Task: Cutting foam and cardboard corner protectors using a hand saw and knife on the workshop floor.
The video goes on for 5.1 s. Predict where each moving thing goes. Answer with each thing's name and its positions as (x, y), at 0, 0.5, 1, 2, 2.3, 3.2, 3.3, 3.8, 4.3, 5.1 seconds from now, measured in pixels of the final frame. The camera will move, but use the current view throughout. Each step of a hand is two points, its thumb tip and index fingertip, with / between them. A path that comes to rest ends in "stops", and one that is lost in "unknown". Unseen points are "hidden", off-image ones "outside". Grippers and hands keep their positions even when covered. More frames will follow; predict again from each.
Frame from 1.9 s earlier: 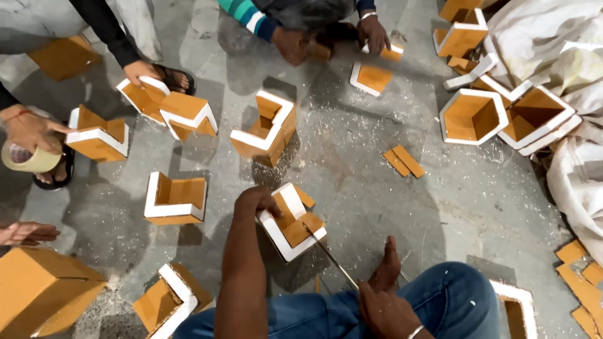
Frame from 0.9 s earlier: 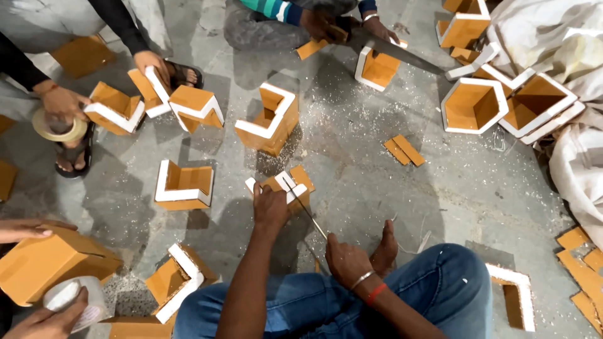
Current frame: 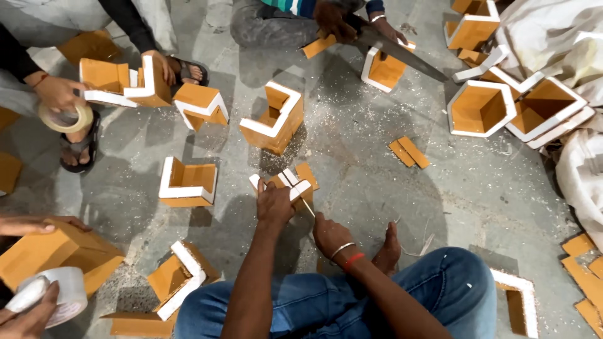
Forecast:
knife with cream handle: (307, 206) (305, 203) (306, 206) (313, 206) (315, 213) (322, 226) (329, 237) (330, 239) (319, 226) (465, 198)
foam and cardboard corner protector: (284, 191) (284, 190) (285, 189) (296, 201) (300, 201) (299, 200) (298, 196) (299, 197) (299, 198) (287, 202)
left hand: (291, 205)/(288, 197) (296, 205)/(292, 196) (290, 206)/(294, 193) (298, 197)/(285, 183) (310, 179)/(287, 180) (305, 172)/(287, 180) (305, 172)/(288, 182) (301, 167)/(285, 177) (305, 174)/(289, 175) (291, 205)/(276, 185)
right hand: (318, 227)/(321, 222) (318, 224)/(320, 220) (318, 226)/(321, 221) (324, 225)/(328, 221) (329, 240)/(333, 234) (333, 243)/(335, 235) (342, 262)/(343, 247) (344, 261)/(346, 251) (328, 246)/(332, 241) (471, 213)/(470, 217)

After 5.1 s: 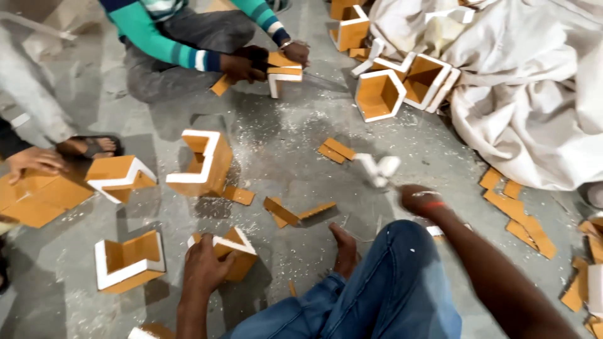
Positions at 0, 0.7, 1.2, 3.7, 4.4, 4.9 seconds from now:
knife with cream handle: (394, 186) (287, 192) (401, 180) (475, 141) (391, 150) (356, 135)
foam and cardboard corner protector: (229, 252) (194, 251) (186, 272) hidden (163, 281) (169, 299)
foam and cardboard corner protector: (444, 90) (444, 90) (444, 90) (444, 90) (444, 90) (339, 168)
small cardboard scrap: (238, 195) (238, 195) (357, 179) hidden hidden hidden
left hand: (234, 255)/(213, 240) (209, 255)/(185, 246) (201, 276)/(191, 270) (220, 246)/(210, 249) (216, 245)/(206, 242) (227, 241)/(216, 237)
right hand: (403, 198)/(404, 202) (320, 204)/(306, 191) (424, 173)/(415, 171) (483, 154)/(487, 142) (407, 182)/(411, 168) (360, 158)/(365, 142)

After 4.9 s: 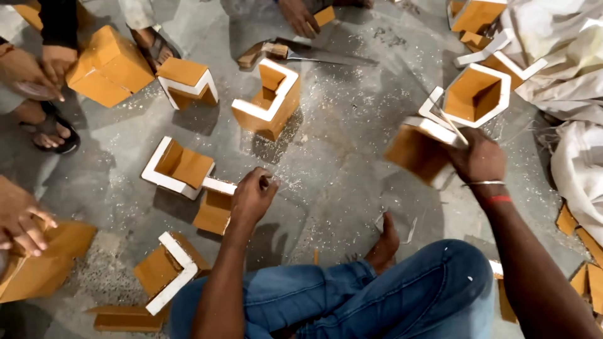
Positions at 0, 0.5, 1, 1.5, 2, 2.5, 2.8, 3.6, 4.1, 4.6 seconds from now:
knife with cream handle: (447, 121) (317, 149) (318, 188) (308, 202) (306, 203) (304, 200) (301, 196) (295, 184) stops
foam and cardboard corner protector: (423, 150) (300, 202) (290, 204) (292, 204) (296, 203) (296, 195) (296, 195) (292, 197) (295, 195) (295, 193)
left hand: (278, 184)/(267, 177) (282, 206)/(258, 179) (283, 198)/(250, 177) (283, 197)/(251, 179) (279, 184)/(270, 167) (277, 183)/(274, 175) (278, 185)/(276, 177) (280, 181)/(278, 175) (285, 184)/(279, 175) (284, 185)/(278, 175)
right hand: (441, 147)/(453, 132) (323, 183)/(331, 168) (333, 221)/(336, 216) (320, 233)/(327, 227) (318, 233)/(325, 228) (317, 232)/(324, 227) (312, 225)/(318, 221) (310, 210)/(313, 205) stops

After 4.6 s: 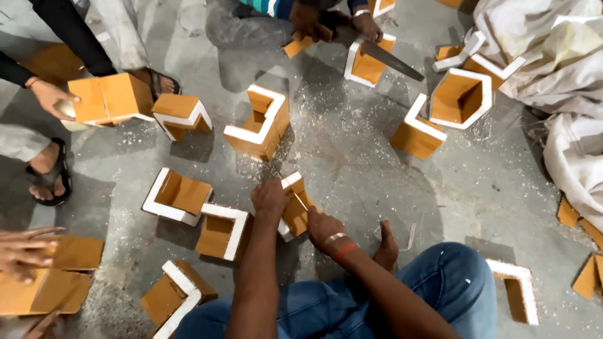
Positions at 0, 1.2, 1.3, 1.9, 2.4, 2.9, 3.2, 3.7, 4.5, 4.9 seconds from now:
knife with cream handle: (298, 199) (309, 219) (307, 214) (314, 226) (311, 230) (325, 247) (316, 234) (314, 228) (326, 241) (316, 225)
foam and cardboard corner protector: (294, 206) (299, 208) (297, 206) (296, 207) (286, 198) (284, 201) (282, 200) (282, 198) (281, 205) (274, 189)
left hand: (286, 200)/(280, 190) (284, 194)/(281, 187) (284, 195)/(282, 188) (281, 193)/(279, 185) (272, 191)/(266, 181) (273, 194)/(261, 181) (272, 194)/(261, 180) (272, 194)/(261, 179) (265, 182)/(262, 170) (283, 207)/(280, 199)
right hand: (312, 221)/(315, 215) (326, 246)/(328, 232) (319, 233)/(322, 223) (328, 252)/(331, 245) (326, 258)/(327, 246) (339, 276)/(342, 264) (328, 259)/(331, 249) (322, 250)/(327, 242) (345, 270)/(348, 260) (335, 252)/(339, 246)

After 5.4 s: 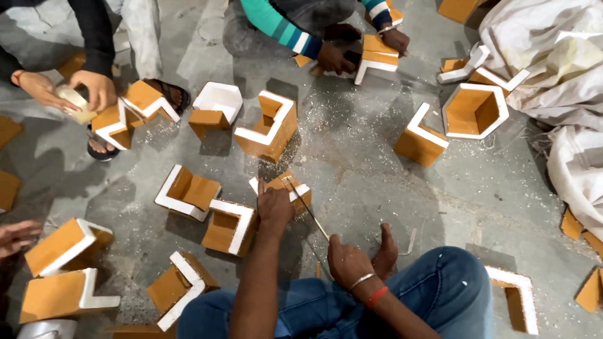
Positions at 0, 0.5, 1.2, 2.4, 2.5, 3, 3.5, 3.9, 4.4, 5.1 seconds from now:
knife with cream handle: (318, 223) (309, 212) (321, 229) (308, 217) (308, 215) (318, 224) (315, 220) (325, 239) (325, 234) (388, 219)
foam and cardboard corner protector: (285, 193) (287, 195) (288, 192) (289, 194) (289, 192) (298, 212) (302, 206) (296, 205) (297, 202) (400, 176)
left hand: (290, 207)/(286, 201) (294, 207)/(286, 204) (293, 208)/(289, 203) (296, 208)/(290, 199) (295, 209)/(288, 199) (314, 198)/(298, 183) (321, 187)/(296, 186) (313, 180)/(290, 183) (312, 173)/(294, 182) (415, 174)/(420, 160)
right hand: (330, 251)/(336, 245) (323, 239)/(326, 233) (336, 257)/(337, 247) (320, 240)/(322, 230) (321, 236)/(322, 226) (330, 242)/(334, 239) (325, 239)/(330, 237) (341, 261)/(343, 257) (340, 259)/(341, 249) (383, 225)/(368, 226)

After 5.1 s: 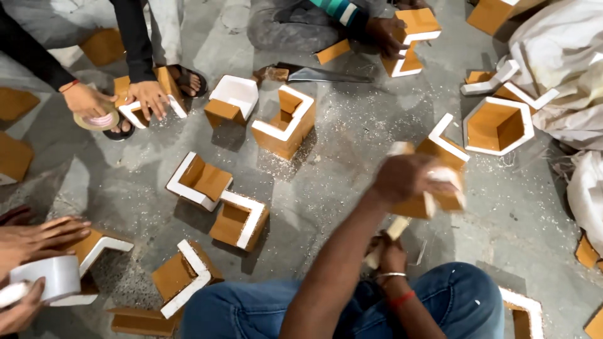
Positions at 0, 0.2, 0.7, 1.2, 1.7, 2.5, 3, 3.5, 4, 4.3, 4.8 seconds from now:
knife with cream handle: (398, 227) (388, 223) (386, 200) (563, 272) (462, 143) (315, 202) (321, 220) (317, 227) (309, 216) (311, 223) (309, 221)
foam and cardboard corner protector: (419, 186) (405, 181) (202, 199) (212, 212) (217, 216) (192, 240) stops
foam and cardboard corner protector: (443, 143) (443, 143) (443, 143) (443, 143) (448, 146) (303, 223) stops
narrow L-shaped foam and cardboard offcut: (450, 191) (476, 221) (476, 221) (575, 288) (596, 332) stops
left hand: (434, 185)/(441, 171) (431, 184)/(415, 156) (195, 202)/(188, 204) (212, 207)/(203, 206) (225, 217)/(218, 210) (281, 210)/(275, 201) (289, 204)/(286, 190) (294, 208)/(283, 188) (291, 203)/(283, 197) (289, 206)/(284, 199) (287, 208)/(285, 199)
right hand: (392, 232)/(377, 232) (390, 229)/(377, 227) (383, 219)/(379, 222) (566, 285)/(563, 290) (450, 163)/(467, 145) (306, 235)/(316, 226) (334, 265)/(339, 251) (328, 260)/(337, 257) (321, 242)/(325, 237) (323, 248)/(326, 238) (321, 251)/(325, 245)

